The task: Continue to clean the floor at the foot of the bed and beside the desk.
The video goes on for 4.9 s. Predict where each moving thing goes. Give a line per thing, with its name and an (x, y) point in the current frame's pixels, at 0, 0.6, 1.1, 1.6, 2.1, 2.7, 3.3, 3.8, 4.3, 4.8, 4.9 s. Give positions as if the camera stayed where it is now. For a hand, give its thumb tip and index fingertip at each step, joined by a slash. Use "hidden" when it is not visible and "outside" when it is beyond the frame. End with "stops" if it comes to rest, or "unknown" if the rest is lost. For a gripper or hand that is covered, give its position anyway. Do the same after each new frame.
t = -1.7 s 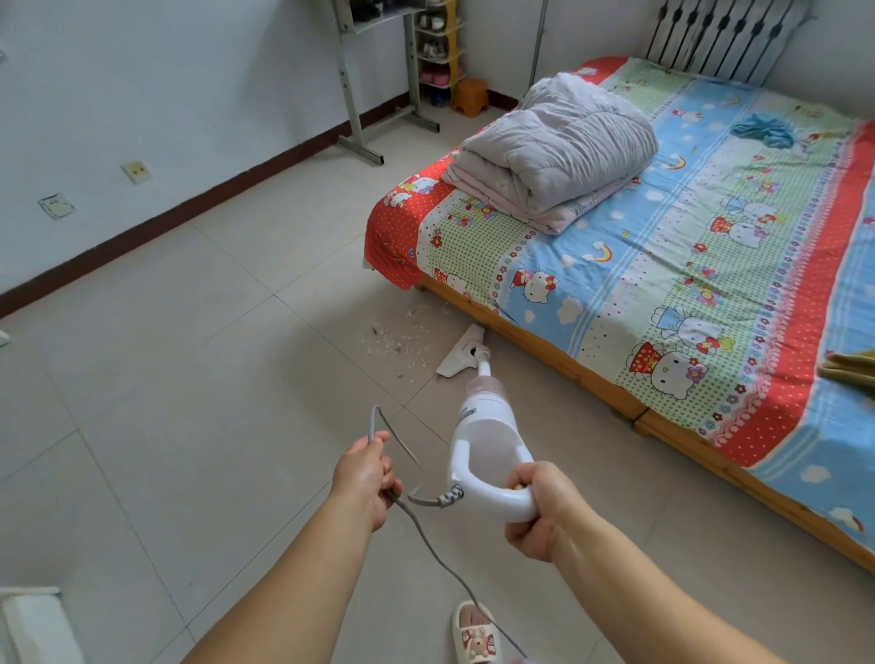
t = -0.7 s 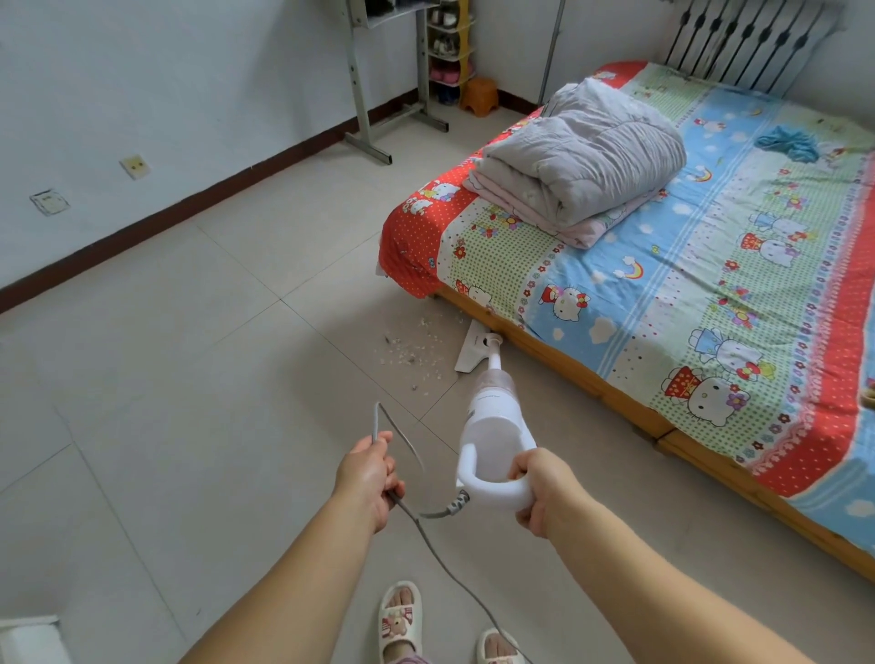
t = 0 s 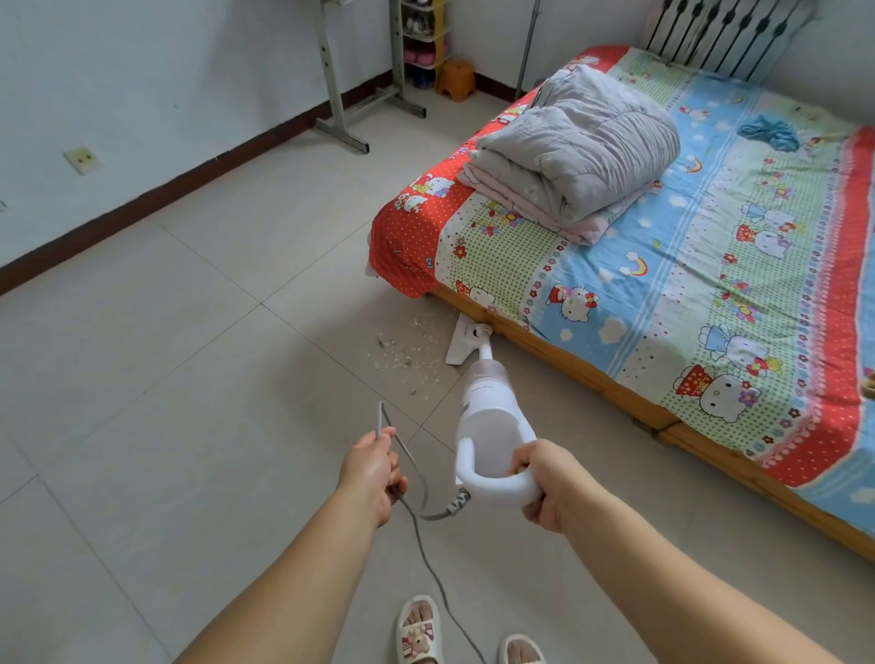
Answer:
white stick vacuum cleaner: (489, 403) (468, 390) (457, 378) (450, 370) (469, 382) (562, 427) (624, 447) (632, 490) (596, 484) (545, 442) (538, 435)
gray vacuum power cord: (395, 491) (378, 477) (373, 474) (372, 478) (376, 496) (439, 529) (499, 544) (527, 556) (502, 556) (470, 541) (462, 536)
left hand: (380, 439)/(398, 429) (366, 428)/(383, 419) (361, 425)/(377, 416) (359, 431)/(375, 421) (361, 446)/(377, 434) (423, 477)/(439, 461) (479, 489)/(495, 472) (508, 500)/(524, 486) (478, 502)/(494, 486) (447, 488)/(461, 472) (438, 485)/(454, 470)
right hand: (516, 474)/(514, 463) (501, 460)/(496, 449) (490, 439)/(486, 430) (477, 431)/(475, 419) (501, 445)/(499, 433) (620, 495)/(611, 475) (683, 509)/(672, 496) (697, 579)/(680, 558) (658, 568)/(649, 551) (593, 507)/(586, 490) (585, 494)/(579, 480)

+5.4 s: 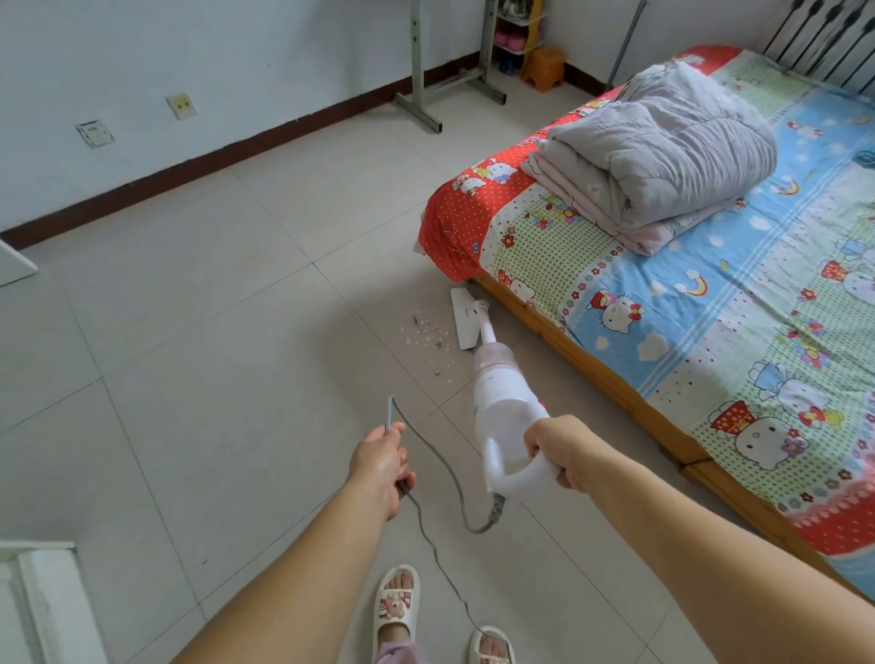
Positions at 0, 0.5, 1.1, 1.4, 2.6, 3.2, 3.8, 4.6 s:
white stick vacuum cleaner: (502, 392) (482, 411) (504, 421) (482, 424) (575, 450) (644, 542) (572, 631) outside
gray vacuum power cord: (401, 485) (407, 476) (410, 497) (407, 492) (457, 506) (498, 547) (467, 598) outside
left hand: (389, 435)/(407, 424) (397, 425)/(414, 417) (399, 443)/(417, 433) (397, 440)/(415, 430) (446, 452)/(466, 440) (486, 487)/(507, 477) (457, 537)/(477, 524) (418, 620)/(417, 629)
right hand: (535, 449)/(532, 441) (526, 474)/(525, 467) (560, 484)/(557, 477) (527, 492)/(524, 480) (649, 555)/(632, 526) (705, 643)/(705, 625) outside outside

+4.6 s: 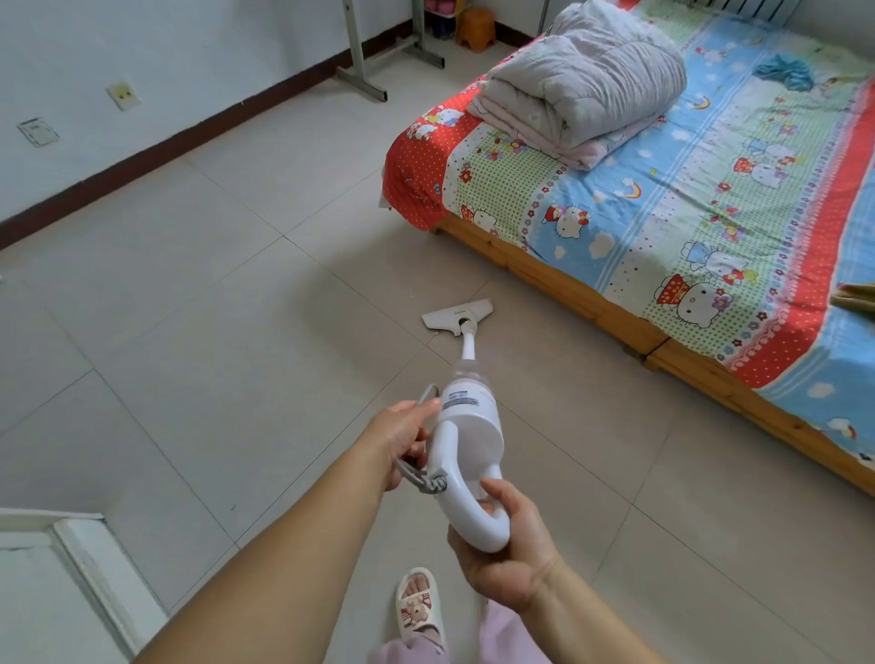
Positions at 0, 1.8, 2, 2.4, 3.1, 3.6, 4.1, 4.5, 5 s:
white stick vacuum cleaner: (469, 413) hidden (485, 459) (473, 453) (493, 462) (493, 466) (503, 478) (477, 435) (479, 384)
gray vacuum power cord: (405, 463) (384, 448) (386, 448) (367, 451) (358, 451) (365, 456) (367, 461) (381, 454) (393, 433)
left hand: (437, 399)/(437, 409) (380, 390)/(394, 387) (383, 391)/(397, 387) (363, 398)/(379, 390) (358, 399)/(372, 392) (363, 402)/(377, 396) (366, 407)/(380, 401) (377, 400)/(392, 394) (387, 382)/(399, 377)

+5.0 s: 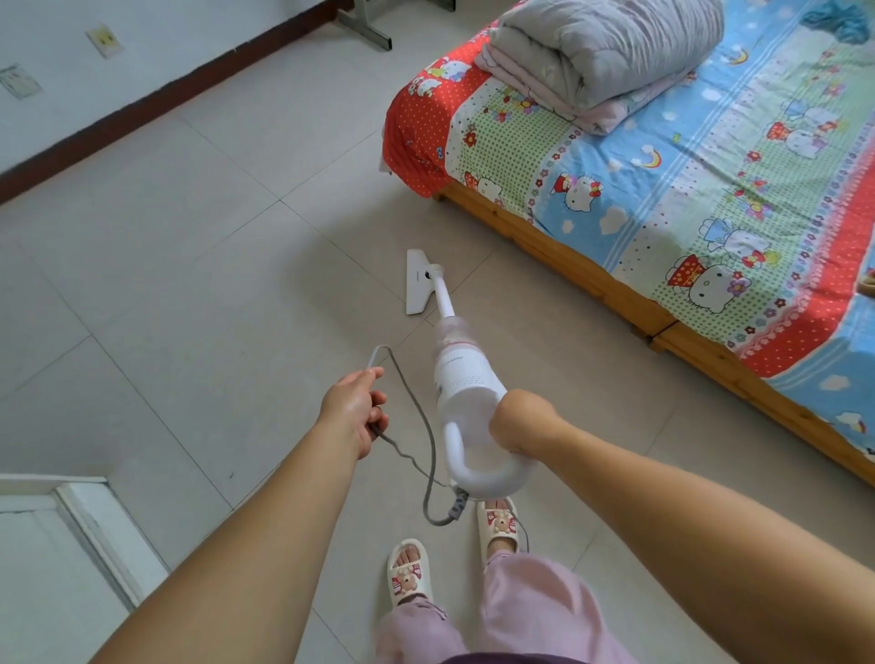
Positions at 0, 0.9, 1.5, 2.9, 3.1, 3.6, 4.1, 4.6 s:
white stick vacuum cleaner: (466, 378) (487, 377) (439, 395) (445, 203) (438, 222) (366, 197) (239, 137) (178, 91)
gray vacuum power cord: (373, 429) (387, 421) (343, 436) (335, 266) (333, 265) (293, 244) (166, 168) (139, 159)
left hand: (367, 375)/(382, 369) (382, 368)/(396, 363) (339, 379)/(357, 373) (332, 217)/(343, 216) (330, 217)/(343, 215) (286, 195)/(299, 193) (163, 124)/(178, 124) (137, 116)/(150, 117)
right hand: (506, 422)/(505, 423) (510, 448)/(513, 457) (450, 473)/(451, 474) (461, 261)/(458, 256) (455, 287)/(452, 289) (385, 261)/(379, 256) (221, 190)/(222, 187) (136, 144)/(132, 127)

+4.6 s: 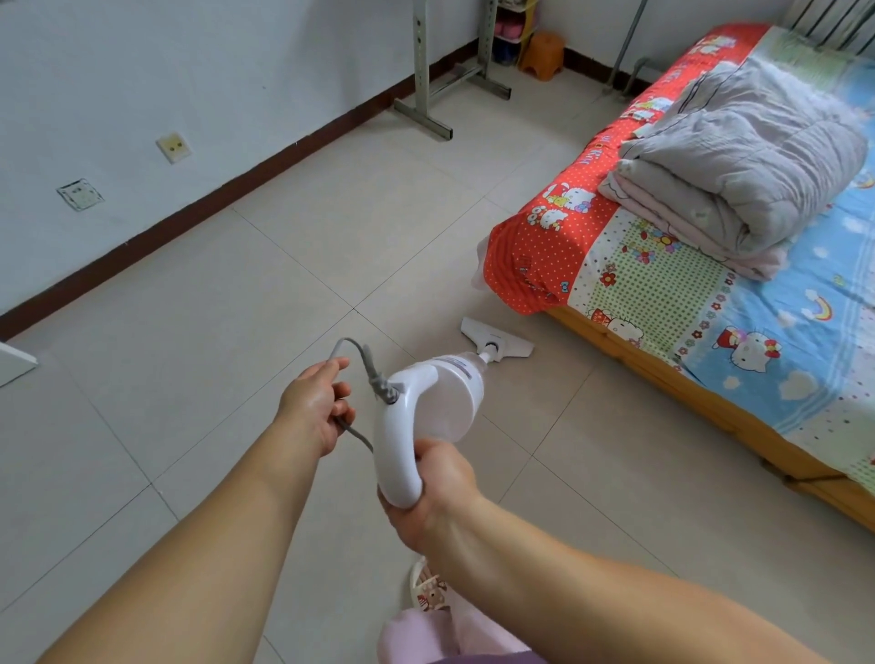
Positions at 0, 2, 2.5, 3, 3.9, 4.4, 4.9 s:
white stick vacuum cleaner: (450, 386) (276, 127) (291, 77) (276, 41) (276, 51) (277, 51) (289, 53)
gray vacuum power cord: (340, 422) (215, 169) (251, 79) (260, 52) (239, 60) (238, 57) (234, 49)
left hand: (338, 364)/(351, 361) (222, 127)/(235, 134) (246, 57)/(259, 71) (280, 41)/(273, 41) (258, 36)/(265, 41) (256, 34)/(263, 39) (253, 26)/(258, 29)
right hand: (395, 462)/(404, 456) (218, 149)/(231, 151) (228, 79)/(247, 88) (232, 54)/(235, 41) (245, 72)/(249, 64) (249, 71)/(253, 65) (269, 73)/(268, 66)

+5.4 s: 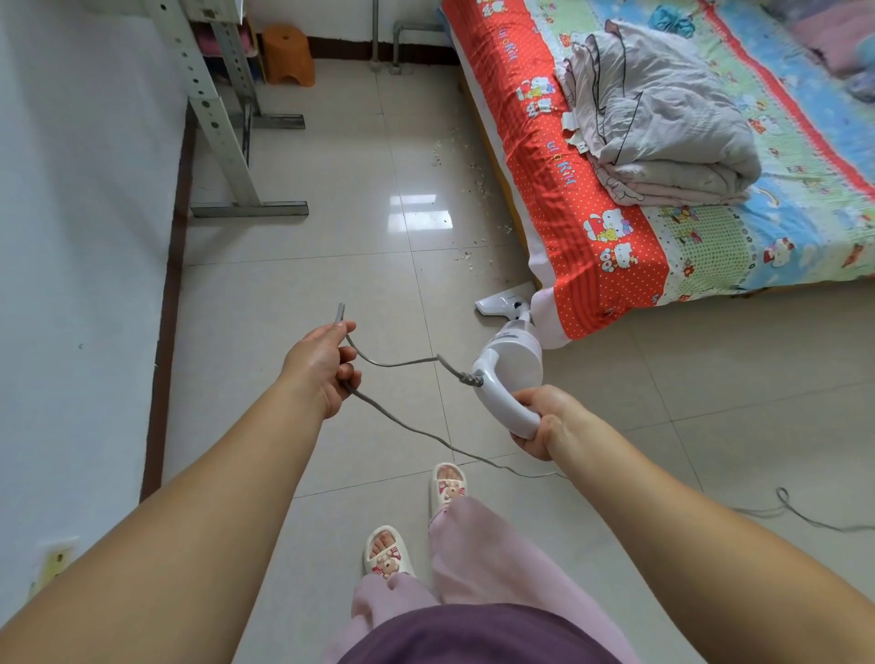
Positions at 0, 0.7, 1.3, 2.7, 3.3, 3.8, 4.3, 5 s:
white stick vacuum cleaner: (511, 357) (506, 308) (506, 274) (438, 213) (448, 190) (455, 216) (447, 254) (473, 268)
gray vacuum power cord: (347, 386) (362, 329) (395, 275) (343, 229) (334, 232) (338, 241) (370, 250) (365, 288)
left hand: (341, 326)/(357, 324) (357, 275)/(370, 274) (393, 228)/(406, 228) (348, 182)/(364, 186) (336, 184)/(351, 188) (340, 192)/(355, 196) (373, 202)/(388, 204) (362, 234)/(378, 238)
right hand: (505, 408)/(509, 406) (506, 354)/(504, 350) (497, 327)/(500, 321) (418, 266)/(417, 254) (424, 230)/(431, 218) (440, 265)/(442, 253) (436, 316)/(440, 308) (470, 322)/(468, 313)

